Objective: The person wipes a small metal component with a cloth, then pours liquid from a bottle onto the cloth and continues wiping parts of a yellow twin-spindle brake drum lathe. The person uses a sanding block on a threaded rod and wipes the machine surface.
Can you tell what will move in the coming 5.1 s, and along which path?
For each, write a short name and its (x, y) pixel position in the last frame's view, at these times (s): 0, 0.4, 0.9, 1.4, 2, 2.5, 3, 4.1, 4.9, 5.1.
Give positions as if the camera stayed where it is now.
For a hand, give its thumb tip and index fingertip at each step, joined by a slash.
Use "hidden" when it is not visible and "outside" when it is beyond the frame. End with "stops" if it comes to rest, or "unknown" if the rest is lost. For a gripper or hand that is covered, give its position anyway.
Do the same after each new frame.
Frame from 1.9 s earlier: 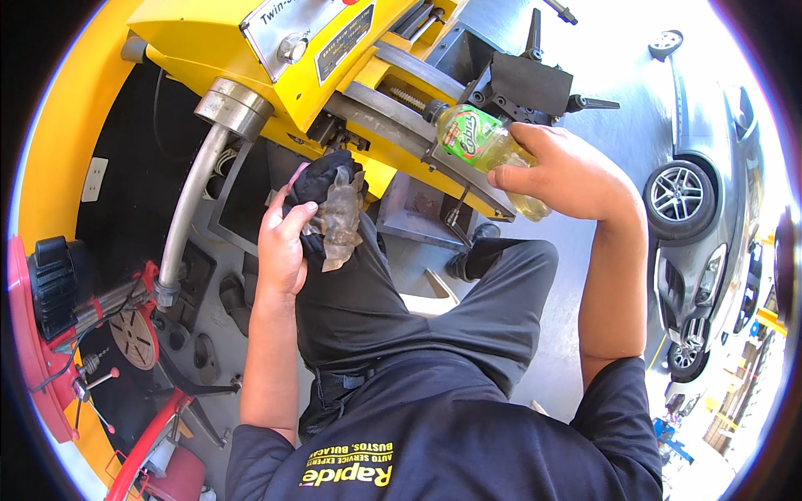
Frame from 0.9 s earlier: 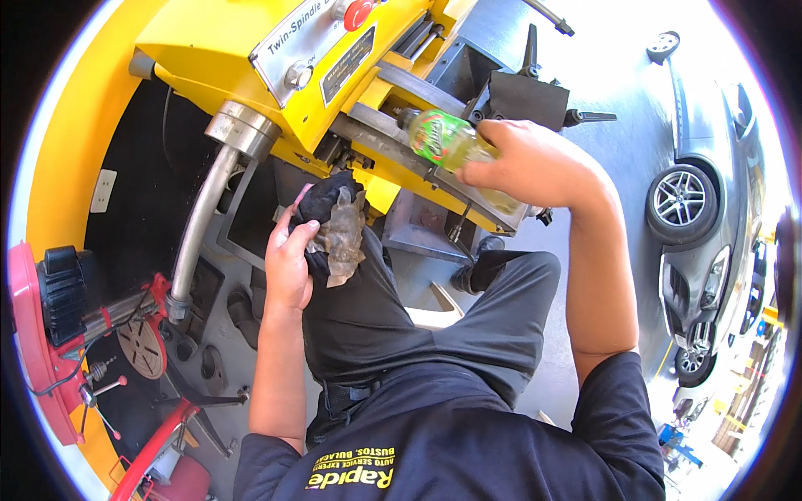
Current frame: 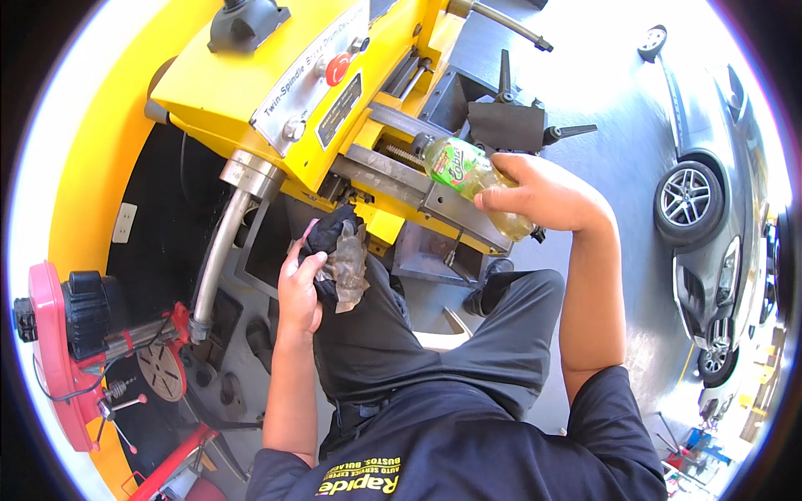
plastic bottle with green label: (474, 182) (484, 107) outside outside outside hidden hidden hidden hidden hidden
bundle of black and brown rags: (338, 256) (348, 252) (347, 280) (369, 291) (528, 190) (523, 125) (547, 136) stops
dark gray sanding pad: (506, 127) (506, 127) hidden hidden (482, 114) (360, 134) (409, 185) (366, 160) (370, 172) (360, 165)
left hand: (323, 254)/(319, 223) (334, 262)/(327, 218) (327, 284)/(332, 241) (349, 286)/(366, 247) (496, 136)/(480, 118) (377, 147)/(370, 136) (383, 218)/(415, 178) (359, 191)/(364, 144) (370, 200)/(386, 162) (369, 198)/(382, 159)
right hand: (477, 199)/(495, 186) (474, 146)/(457, 107) outside outside (556, 178)/(552, 166) (534, 115)/(558, 78) (456, 133)/(450, 119) (425, 144)/(425, 133) (445, 137)/(448, 127) (447, 133)/(449, 124)

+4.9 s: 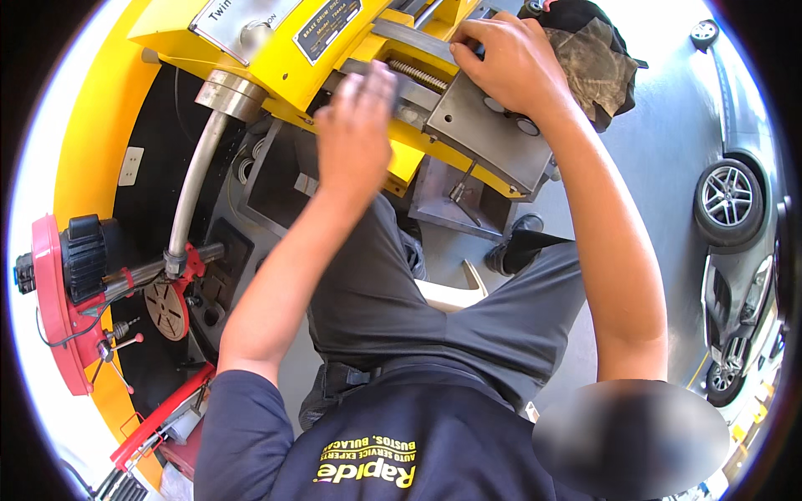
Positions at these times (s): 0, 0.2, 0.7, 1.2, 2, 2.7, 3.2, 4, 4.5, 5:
dark gray sanding pad: (381, 93) (368, 86) (376, 80) (363, 84) (349, 85) (357, 79) (373, 80) (362, 86) (354, 78) (362, 79)
left hand: (371, 117)/(391, 75) (371, 114)/(387, 72) (366, 108)/(379, 63) (355, 114)/(367, 71) (335, 105)/(351, 65) (343, 100)/(356, 59) (347, 108)/(373, 64) (338, 112)/(358, 68) (339, 109)/(360, 62) (340, 116)/(361, 69)

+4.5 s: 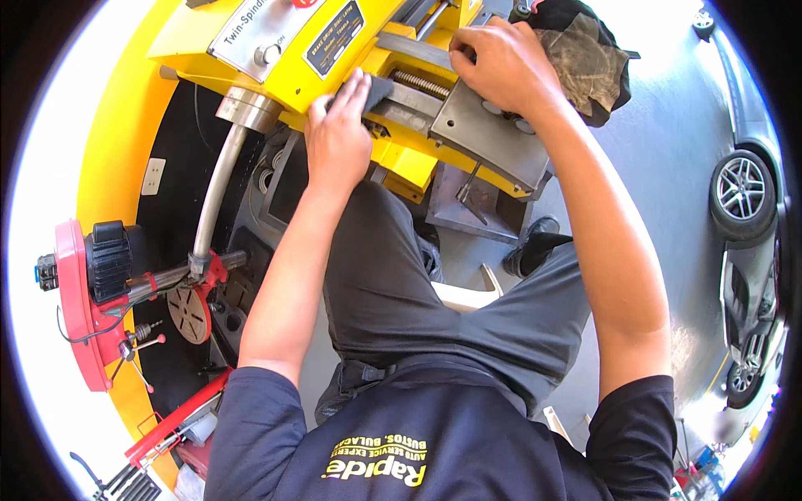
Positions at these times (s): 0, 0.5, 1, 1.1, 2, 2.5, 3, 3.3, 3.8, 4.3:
dark gray sanding pad: (366, 93) (373, 93) (383, 103) (373, 91) (369, 95) (374, 90) (388, 96) (400, 107) (398, 110) (399, 114)
left hand: (353, 122)/(370, 77) (355, 130)/(372, 84) (353, 127)/(376, 82) (354, 127)/(378, 82) (354, 124)/(365, 80) (357, 122)/(370, 79) (370, 125)/(381, 83) (374, 125)/(387, 83) (364, 126)/(399, 86) (372, 133)/(404, 84)

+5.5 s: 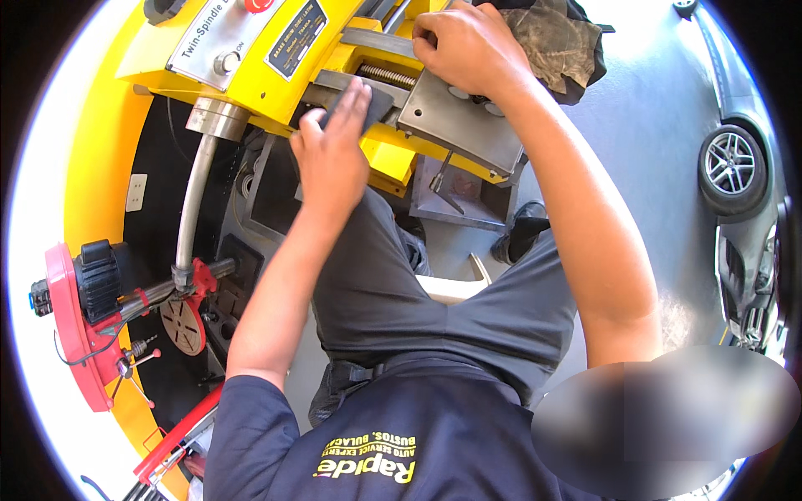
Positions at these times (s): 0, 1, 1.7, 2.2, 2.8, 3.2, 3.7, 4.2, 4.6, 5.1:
dark gray sanding pad: (362, 108) (361, 107) (372, 98) (355, 103) (344, 102) (343, 103) (350, 108) (367, 102) (366, 100) (374, 94)
left hand: (338, 128)/(352, 83) (342, 127)/(362, 83) (353, 131)/(374, 84) (328, 140)/(347, 84) (337, 114)/(327, 61) (346, 124)/(346, 83) (348, 139)/(373, 91) (364, 138)/(393, 91) (368, 128)/(396, 88) (382, 129)/(403, 89)
right hand: (426, 35)/(432, 34) (422, 38)/(428, 36) (418, 39)/(423, 38) (417, 40)/(415, 38) (420, 40)/(417, 37) (419, 40)/(417, 37) (417, 38)/(421, 36) (416, 38)/(424, 35) (423, 36)/(430, 29) (425, 38)/(433, 32)

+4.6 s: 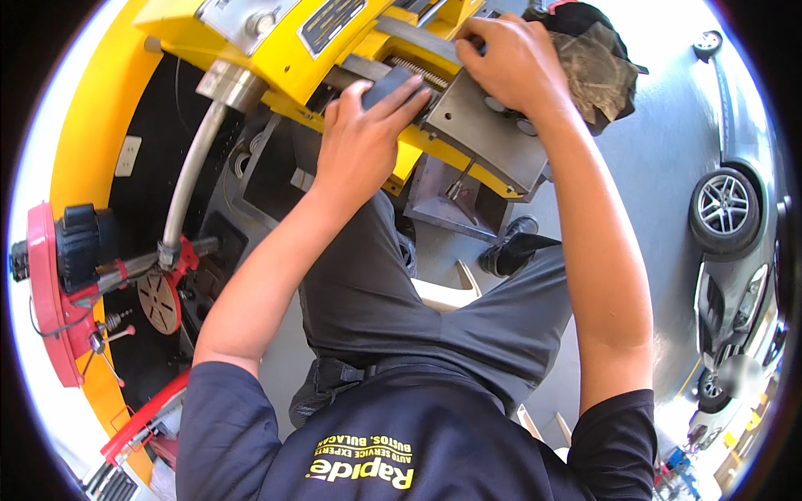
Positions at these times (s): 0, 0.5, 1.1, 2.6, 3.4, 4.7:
dark gray sanding pad: (393, 93) (403, 89) (416, 81) (388, 99) (354, 83) (347, 80)
left hand: (389, 122)/(427, 86) (404, 125)/(434, 89) (422, 118)/(441, 82) (374, 137)/(418, 93) (361, 132)/(400, 87) (352, 121)/(388, 78)
right hand: (467, 40)/(473, 35) (468, 43)/(475, 38) (482, 48)/(484, 43) (458, 47)/(461, 48) (457, 44)/(458, 44) (459, 43)/(458, 39)

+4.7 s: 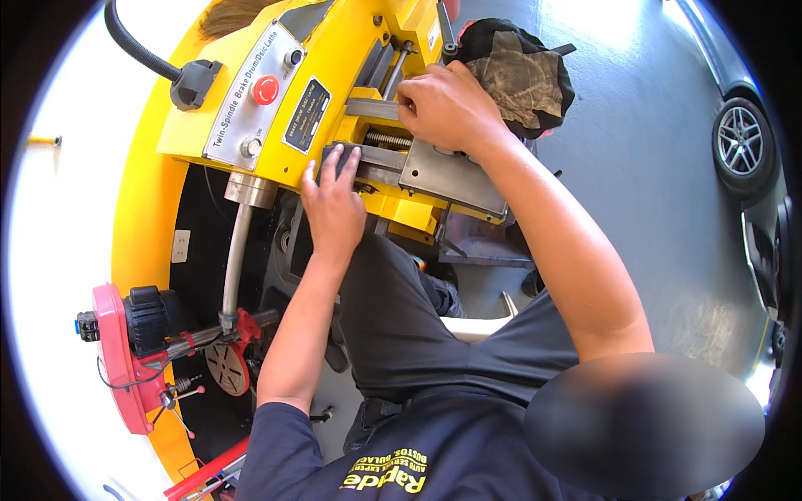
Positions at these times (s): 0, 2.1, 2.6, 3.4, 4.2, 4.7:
dark gray sanding pad: (338, 164) (373, 156) (356, 163) (353, 163) (378, 170) (384, 166)
left hand: (353, 196)/(369, 153) (377, 189)/(404, 155) (355, 196)/(379, 154) (349, 198)/(371, 151) (368, 207)/(394, 162) (377, 202)/(398, 159)

